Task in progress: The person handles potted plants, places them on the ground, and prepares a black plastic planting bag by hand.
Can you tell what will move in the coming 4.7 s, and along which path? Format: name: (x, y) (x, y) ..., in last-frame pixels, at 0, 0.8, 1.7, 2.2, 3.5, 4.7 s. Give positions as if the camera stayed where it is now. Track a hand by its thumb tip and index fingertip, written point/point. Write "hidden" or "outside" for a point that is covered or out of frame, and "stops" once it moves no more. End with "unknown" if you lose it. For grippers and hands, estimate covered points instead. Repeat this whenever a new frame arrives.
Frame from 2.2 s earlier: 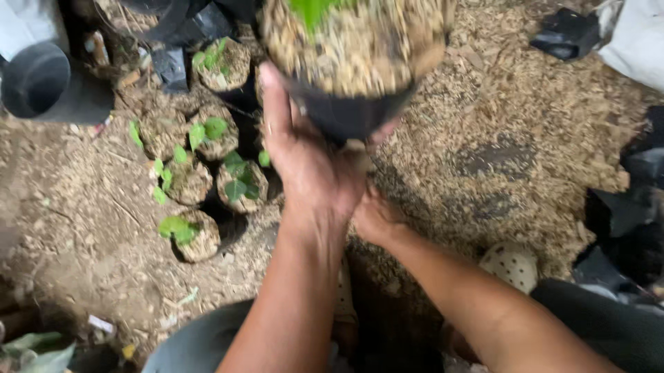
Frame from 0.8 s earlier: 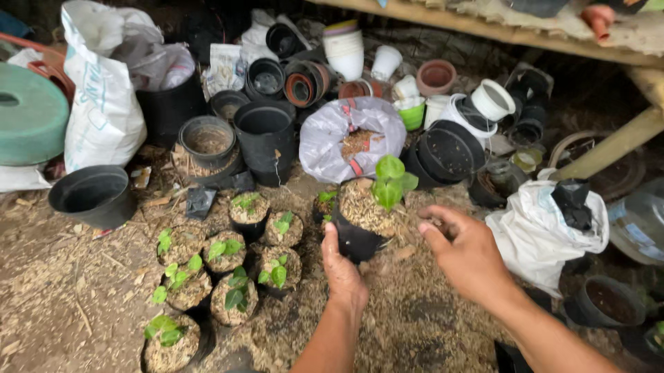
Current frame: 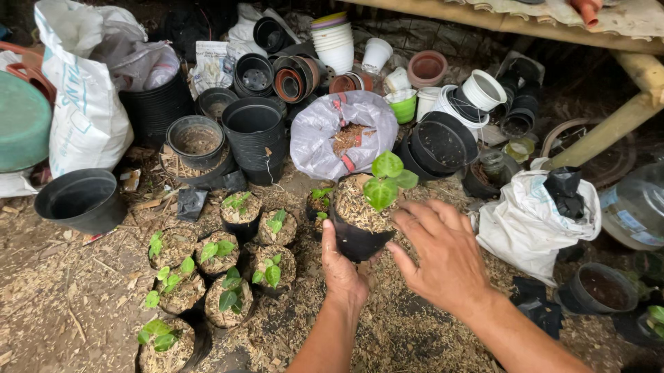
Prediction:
green-leaved seedling in black planting bag: (365, 213) (367, 213) (369, 213) (371, 212) (379, 222) (388, 236)
left hand: (323, 223)/(347, 217) (329, 223)/(345, 222) (331, 222)/(346, 219) (331, 223)/(352, 222) (336, 220)/(361, 218) (343, 217)/(368, 220)
right hand: (390, 248)/(396, 213) (372, 243)/(380, 224) (359, 241)/(369, 216) (375, 248)/(379, 226) (414, 250)/(412, 237) (431, 262)/(424, 232)

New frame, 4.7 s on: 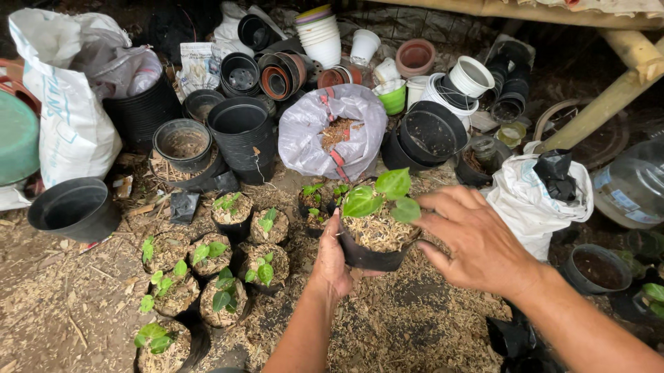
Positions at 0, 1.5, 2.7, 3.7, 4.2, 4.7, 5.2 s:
green-leaved seedling in black planting bag: (377, 228) (332, 245) (340, 241) (340, 236) (341, 234) (334, 234) (335, 234)
left hand: (333, 211)/(359, 213) (286, 229)/(340, 232) (294, 224)/(345, 236) (292, 223)/(331, 230) (292, 225)/(327, 229) (288, 221)/(319, 232) (288, 220)/(321, 231)
right hand: (418, 252)/(410, 222) (379, 264)/(368, 252) (381, 274)/(376, 246) (353, 272)/(354, 249) (351, 271)/(349, 249) (371, 271)/(363, 241) (375, 266)/(368, 247)

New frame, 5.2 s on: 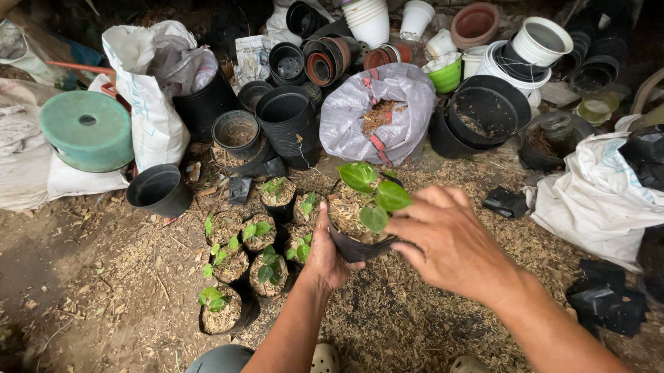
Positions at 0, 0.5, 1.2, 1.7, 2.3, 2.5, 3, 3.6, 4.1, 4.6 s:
green-leaved seedling in black planting bag: (362, 218) (365, 218) (382, 214) (376, 217) (387, 219) (380, 220) (369, 222) (382, 227) (384, 229) (388, 216)
left hand: (319, 203)/(354, 215) (318, 212)/(366, 219) (332, 211)/(374, 218) (331, 213)/(370, 220) (339, 214)/(375, 224) (337, 215)/(374, 221) (329, 216)/(366, 223) (340, 216)/(380, 229) (341, 214)/(383, 227) (343, 207)/(374, 224)
right hand: (395, 251)/(388, 232) (414, 231)/(412, 212) (334, 331)/(354, 336) (335, 342)/(348, 342) (309, 362)/(318, 354) (317, 360)/(323, 351) outside/(372, 370) (430, 252)/(419, 227) (427, 256)/(410, 238) (410, 253)/(406, 229)

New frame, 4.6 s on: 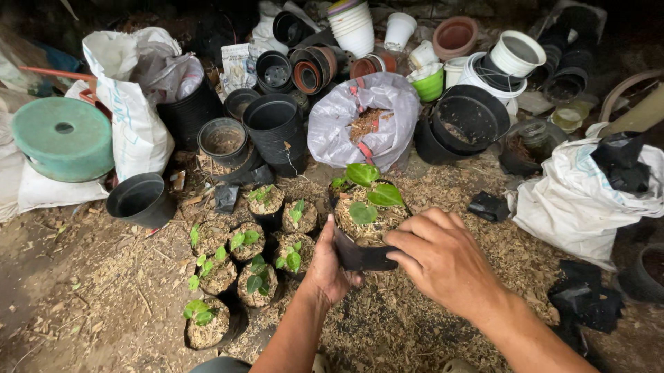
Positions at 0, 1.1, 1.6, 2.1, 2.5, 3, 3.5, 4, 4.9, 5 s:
green-leaved seedling in black planting bag: (370, 225) (372, 221) (384, 235) (377, 223) (379, 215) (376, 213) (375, 209) (382, 210) (366, 221) (366, 225)
left hand: (325, 216)/(357, 232) (323, 212)/(366, 222) (332, 214)/(372, 227) (331, 214)/(368, 231) (337, 218)/(372, 223) (337, 220)/(358, 221) (342, 223)/(360, 217) (344, 226)/(366, 219) (323, 217)/(361, 216) (323, 217)/(364, 218)
right hand: (392, 263)/(388, 239) (446, 218)/(449, 211) (428, 260)/(412, 208) (389, 265)/(388, 232) (377, 255)/(387, 227) (368, 245)/(379, 223) (367, 241)/(379, 217) (374, 235)/(372, 224) (389, 257)/(396, 209) (390, 259)/(396, 210)

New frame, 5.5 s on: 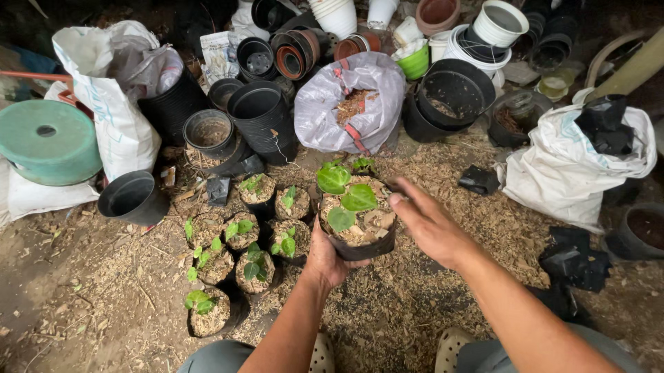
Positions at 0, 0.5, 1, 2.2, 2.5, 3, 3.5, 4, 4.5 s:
green-leaved seedling in black planting bag: (358, 216) (356, 213) (357, 199) (350, 243) (321, 228) (298, 228) (320, 229) (341, 219) (337, 217)
left hand: (318, 206)/(360, 213) (319, 200)/(360, 210) (308, 196)/(344, 205) (303, 233)/(348, 227) (294, 236)/(334, 224) (281, 227)/(308, 218) (283, 228)/(322, 218) (286, 219)/(331, 209) (284, 221)/(327, 210)
right hand: (396, 199)/(401, 177) (403, 201)/(383, 174) (366, 247)/(398, 163) (379, 293)/(386, 207) (481, 221)/(471, 180) (482, 341)/(485, 312) (491, 317)/(492, 307) (425, 223)/(424, 207) (361, 224)/(357, 195)

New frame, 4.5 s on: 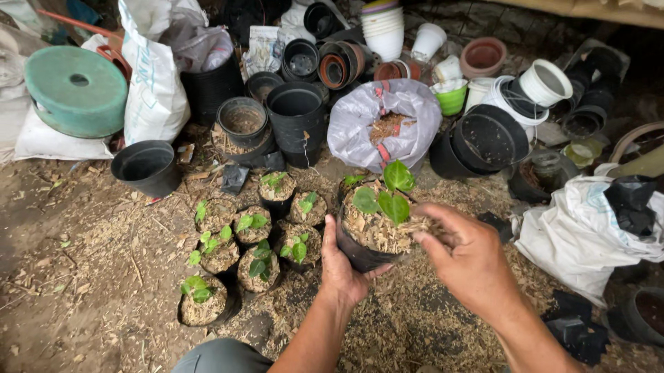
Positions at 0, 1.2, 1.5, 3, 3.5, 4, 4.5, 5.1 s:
green-leaved seedling in black planting bag: (376, 226) (378, 226) (368, 225) (372, 220) (361, 219) (362, 218) (381, 222) (394, 224)
left hand: (325, 217)/(364, 216) (326, 219)/(362, 213) (321, 219)/(363, 217) (322, 217)/(360, 211) (314, 218)/(358, 211) (315, 217)/(359, 212) (337, 214)/(373, 219) (344, 211)/(367, 216)
right hand: (415, 239)/(415, 208) (382, 278)/(387, 238) (395, 269)/(407, 230) (374, 272)/(385, 237) (390, 261)/(400, 231) (408, 237)/(417, 202) (433, 216)/(406, 206) (418, 224)/(410, 207)

